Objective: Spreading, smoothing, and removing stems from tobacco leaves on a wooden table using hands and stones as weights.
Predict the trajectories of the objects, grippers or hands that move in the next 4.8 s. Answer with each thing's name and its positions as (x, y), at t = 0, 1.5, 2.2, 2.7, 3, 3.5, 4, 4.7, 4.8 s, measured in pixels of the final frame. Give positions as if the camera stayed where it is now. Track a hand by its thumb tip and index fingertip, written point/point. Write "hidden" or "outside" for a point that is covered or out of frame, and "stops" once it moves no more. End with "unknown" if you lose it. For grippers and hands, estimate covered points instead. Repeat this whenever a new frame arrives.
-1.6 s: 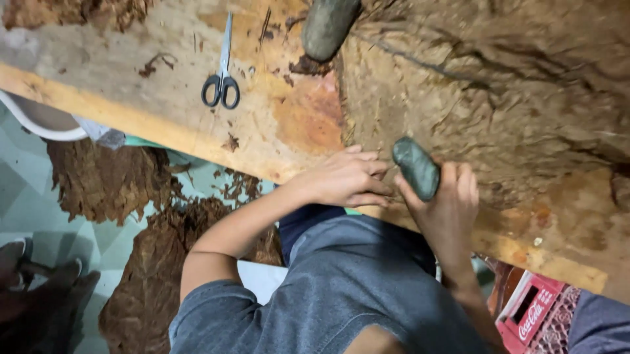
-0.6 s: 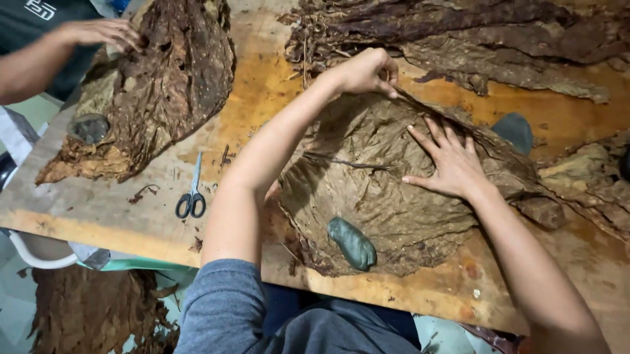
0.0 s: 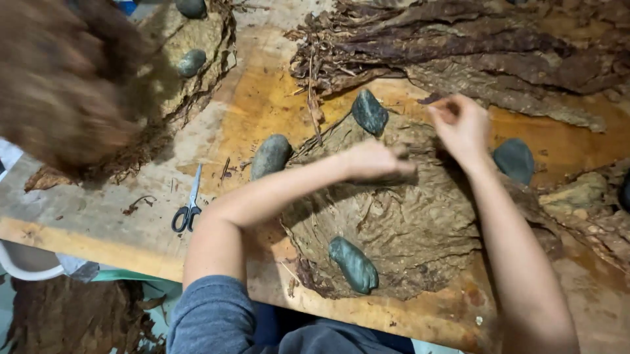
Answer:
angular dark green stone: (369, 112) (378, 99) (380, 90) stops
smooth flat blue-gray stone: (513, 160) (513, 160) (513, 160) hidden hidden hidden (522, 124) (586, 176) (600, 175)
broad tan tobacco leaf: (408, 206) (392, 191) (414, 196) (428, 202) (433, 189) (438, 171) (434, 174) (421, 180) (428, 179)
left hand: (397, 167)/(416, 166) (330, 96)/(323, 95) (333, 104)/(326, 87) (466, 146)/(470, 131) (491, 134)/(487, 125) (547, 113)/(520, 109) (507, 126)/(533, 129) (580, 184)/(597, 162) (595, 182)/(607, 161)
right hand: (425, 114)/(434, 111) (368, 105)/(388, 89) (495, 218)/(495, 227) (530, 180)/(537, 175) (531, 192)/(564, 198) (580, 160)/(597, 159) (601, 171)/(602, 192) (626, 169)/outside (628, 171)/outside

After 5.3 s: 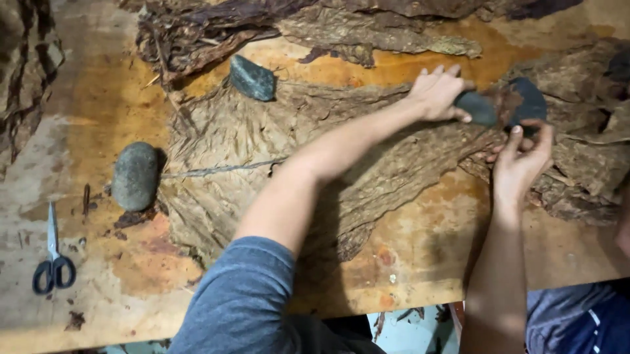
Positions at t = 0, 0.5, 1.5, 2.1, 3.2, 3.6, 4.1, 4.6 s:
angular dark green stone: (252, 78) (252, 78) (269, 111) (233, 134) (171, 108) stops
oval gray stone: (135, 176) (135, 176) (135, 176) (135, 176) (135, 176) (144, 156) (153, 161) (142, 162)
smooth flat blue-gray stone: (476, 108) (449, 111) stops
broad tan tobacco leaf: (320, 172) (277, 189) (190, 165) (162, 184) (134, 222) stops
left hand: (469, 128)/(475, 96) (338, 73)/(338, 58) (276, 135)/(268, 99) (258, 154)/(244, 114) (227, 139)/(213, 111) (132, 176)/(112, 153) (142, 179)/(115, 154) (140, 188)/(119, 168)
right hand: (521, 128)/(521, 128) (403, 136)/(407, 132) (266, 73)/(274, 71) (250, 103)/(251, 95) (252, 123)/(281, 92) (267, 122)/(291, 92) (258, 234)/(240, 185) (272, 232)/(261, 185)

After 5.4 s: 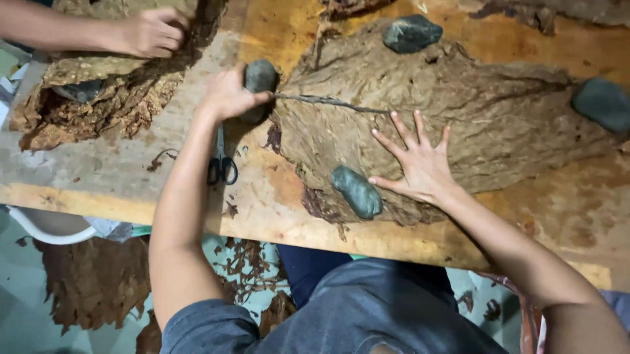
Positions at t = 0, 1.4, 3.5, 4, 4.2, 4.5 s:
elongated green stone: (356, 192) (355, 219) (342, 208) stops
smooth flat blue-gray stone: (602, 104) (590, 147) hidden (607, 164) stops
broad tan tobacco leaf: (413, 118) (413, 118) (413, 118) (429, 139) (423, 133) (426, 128)
left hand: (274, 94)/(247, 61) (352, 247)/(362, 207) (327, 129)/(320, 117) (355, 19)/(371, 7) (314, 12)/outside (363, 28)/(334, 27)
right hand: (370, 183)/(373, 130) (563, 140)/(601, 132) (441, 199)/(456, 152) (435, 206)/(449, 154) (432, 214)/(449, 156) (432, 212)/(451, 153)

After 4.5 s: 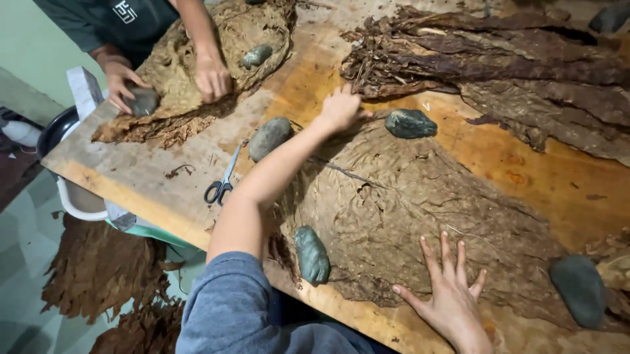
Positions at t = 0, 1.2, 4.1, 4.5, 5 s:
long brown tobacco leaf: hidden hidden (490, 27) (483, 35) (398, 183)
left hand: (375, 116)/(353, 110) (376, 108)/(367, 103) (419, 36)/(413, 32) (426, 58)/(427, 67) (317, 297)/(316, 275)

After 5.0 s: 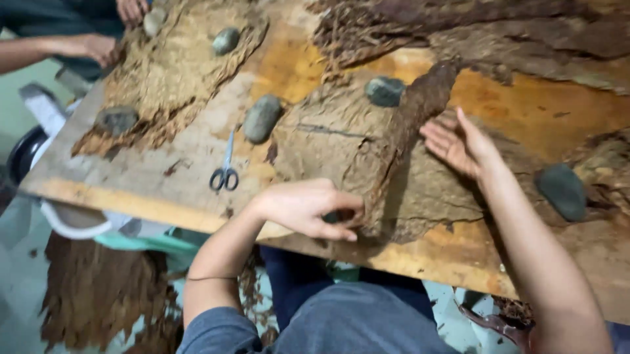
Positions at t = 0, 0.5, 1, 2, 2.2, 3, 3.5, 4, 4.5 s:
long brown tobacco leaf: (408, 123) (374, 154) (380, 112) (350, 123) (358, 128) (377, 95) (360, 96) (349, 79) (396, 91)
left hand: (354, 241)/(348, 224) (355, 196)/(353, 179) (379, 73)/(363, 46) (361, 79)/(369, 57) (366, 81)/(374, 58) (385, 86)/(373, 58) (355, 67)/(356, 55) (283, 53)/(286, 43) (379, 109)/(390, 118)
right hand: (458, 107)/(435, 117) (361, 129)/(402, 105) (406, 85)/(406, 57) (387, 66)/(378, 85) (362, 86)/(363, 109) (381, 65)/(385, 56) (376, 80)/(383, 69) (420, 72)/(407, 71) (442, 59)/(437, 46)

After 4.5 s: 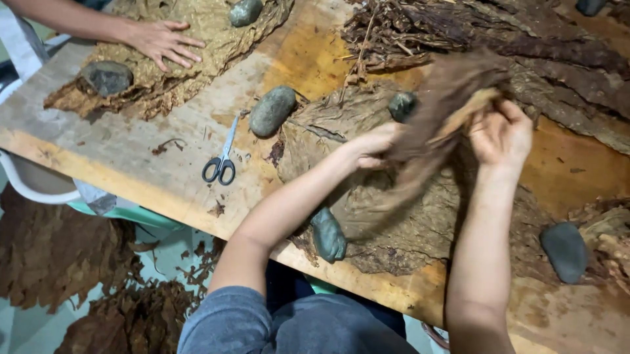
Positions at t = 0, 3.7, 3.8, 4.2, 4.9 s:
long brown tobacco leaf: (438, 123) (342, 146) (336, 147) (393, 162) (409, 168)
left hand: (415, 137)/(423, 148) (445, 162)/(457, 111) (446, 167)/(465, 123) (399, 139)/(421, 102) (331, 149)/(346, 145)

